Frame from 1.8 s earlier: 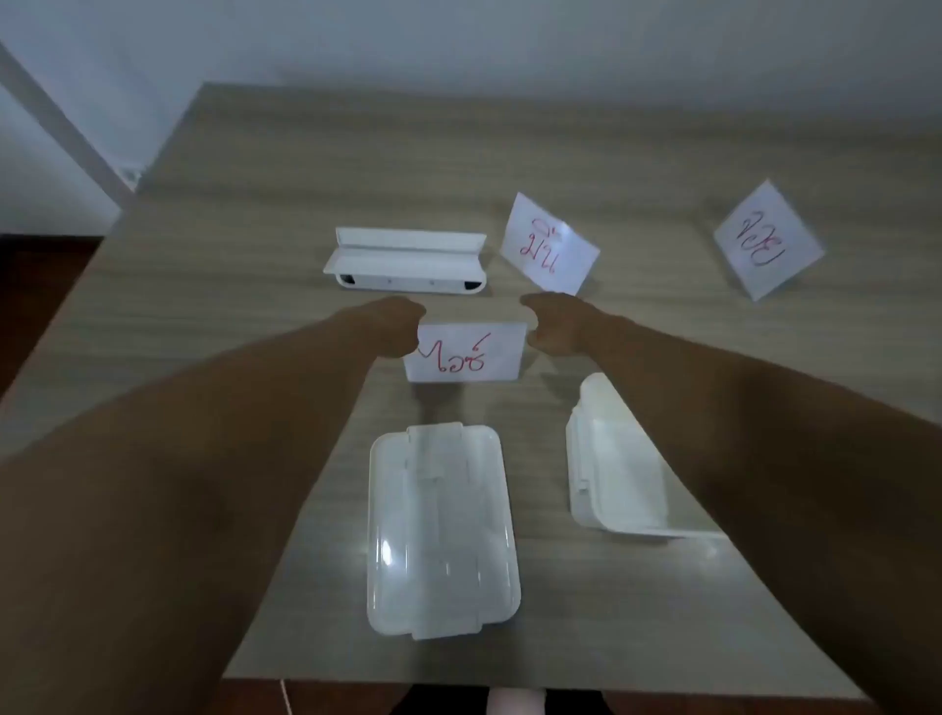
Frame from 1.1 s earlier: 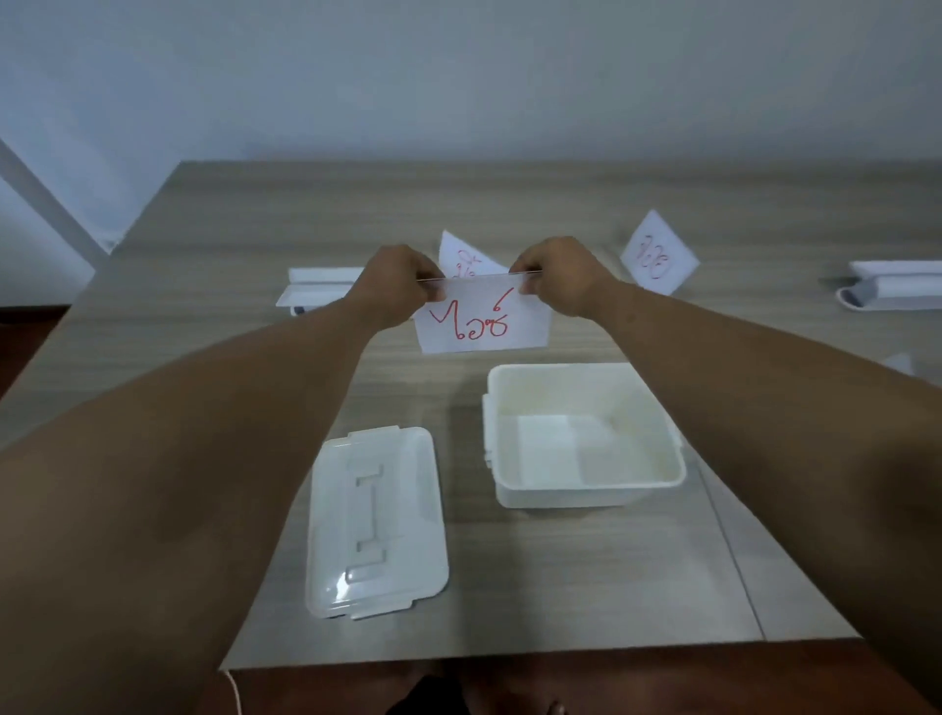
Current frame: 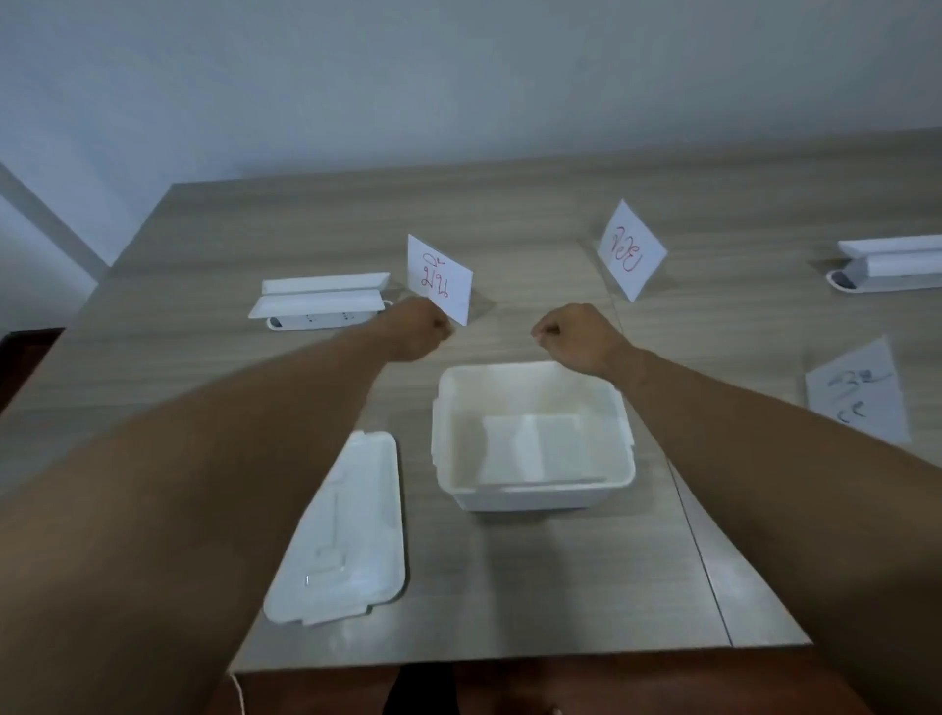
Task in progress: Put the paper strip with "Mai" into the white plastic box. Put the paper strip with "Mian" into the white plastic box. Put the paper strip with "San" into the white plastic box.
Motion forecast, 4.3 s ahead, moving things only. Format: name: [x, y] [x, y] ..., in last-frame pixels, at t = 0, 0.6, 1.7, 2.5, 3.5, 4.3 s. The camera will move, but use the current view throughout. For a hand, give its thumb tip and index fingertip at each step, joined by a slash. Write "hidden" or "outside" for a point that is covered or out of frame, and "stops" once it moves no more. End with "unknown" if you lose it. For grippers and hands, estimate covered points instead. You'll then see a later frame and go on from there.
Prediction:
white name card with red writing มิ้น: [439, 279] [435, 275] [533, 449] [534, 480] hidden hidden
white name card with dark blue writing: [858, 394] [858, 394] [858, 394] [858, 394] [847, 360] [543, 393]
left hand: [448, 327]/[433, 347] [410, 250]/[423, 235] [494, 421]/[493, 418] [653, 358]/[620, 375] [834, 332]/[849, 263] [494, 364]/[490, 365]
right hand: [548, 335]/[536, 339] [460, 267]/[459, 268] [579, 417]/[576, 413] [802, 421]/[789, 427] [910, 377]/[893, 371] [602, 360]/[597, 361]

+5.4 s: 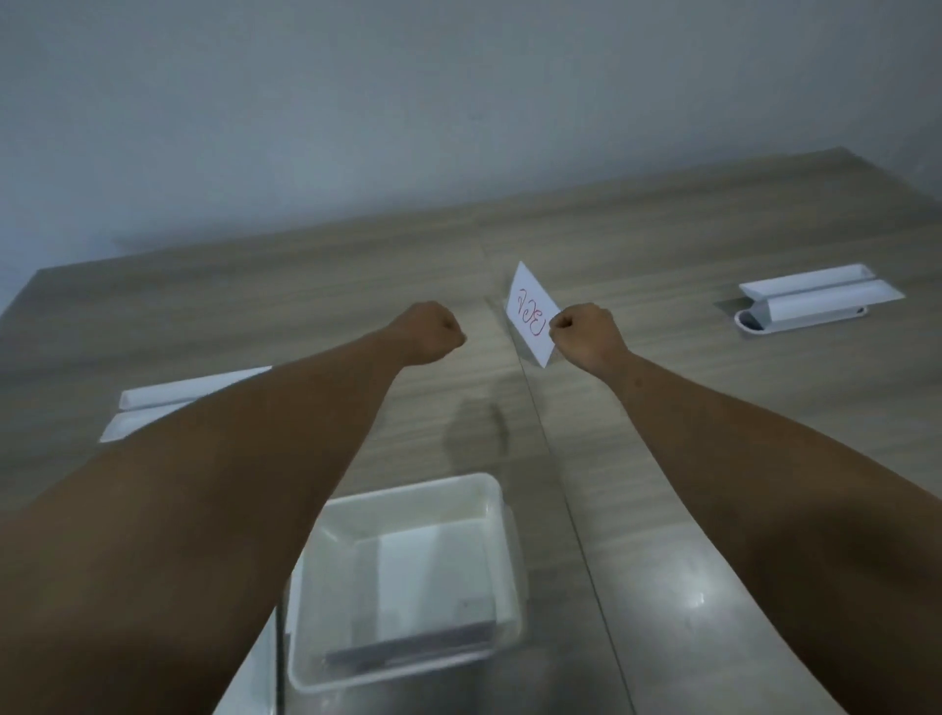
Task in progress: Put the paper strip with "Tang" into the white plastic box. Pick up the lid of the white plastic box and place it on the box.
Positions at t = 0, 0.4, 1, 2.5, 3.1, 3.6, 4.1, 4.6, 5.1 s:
white name card with red writing จอย: [531, 314] [532, 309] [489, 311] [422, 597] hidden hidden hidden hidden hidden
white plastic box lid with handle: [255, 680] [255, 680] [255, 680] [255, 680] [255, 680] [255, 680] [250, 669] [234, 497] [352, 418]
left hand: [466, 333]/[457, 337] [499, 307]/[486, 299] [467, 274]/[462, 256] [347, 620]/[362, 636] [178, 590]/[185, 613] [71, 667]/[89, 655] outside [19, 564]/[50, 545] [159, 526]/[178, 507]
right hand: [565, 331]/[557, 342] [552, 314]/[561, 310] [523, 290]/[518, 285] [485, 609]/[492, 619] [312, 572]/[321, 554] [242, 637]/[250, 622] [251, 697]/[248, 697] [224, 523]/[230, 512] [374, 434]/[362, 454]

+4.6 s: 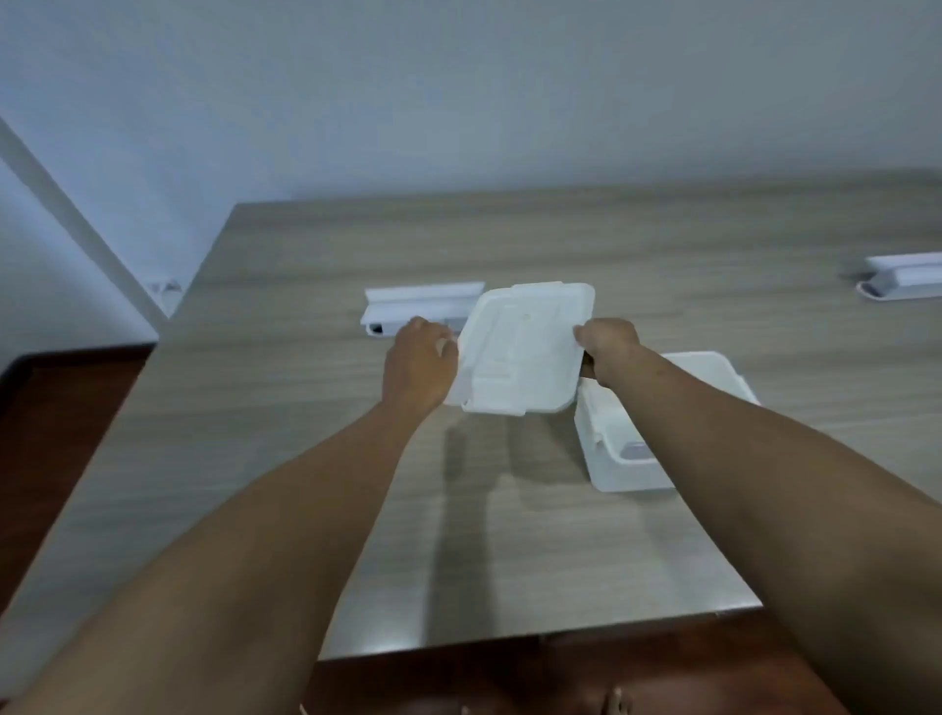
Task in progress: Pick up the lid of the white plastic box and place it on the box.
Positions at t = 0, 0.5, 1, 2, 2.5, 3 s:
white plastic box lid with handle: [520, 349] [682, 273] [744, 250] [654, 402] stops
left hand: [448, 344]/[449, 341] [638, 289]/[638, 284] [688, 234]/[681, 220] [605, 408]/[599, 418] [600, 410]/[590, 415] [608, 405]/[583, 392]
right hand: [574, 340]/[570, 336] [765, 252]/[753, 266] [864, 260]/[838, 271] [744, 379]/[732, 391] [736, 379]/[742, 393] [743, 379]/[747, 385]

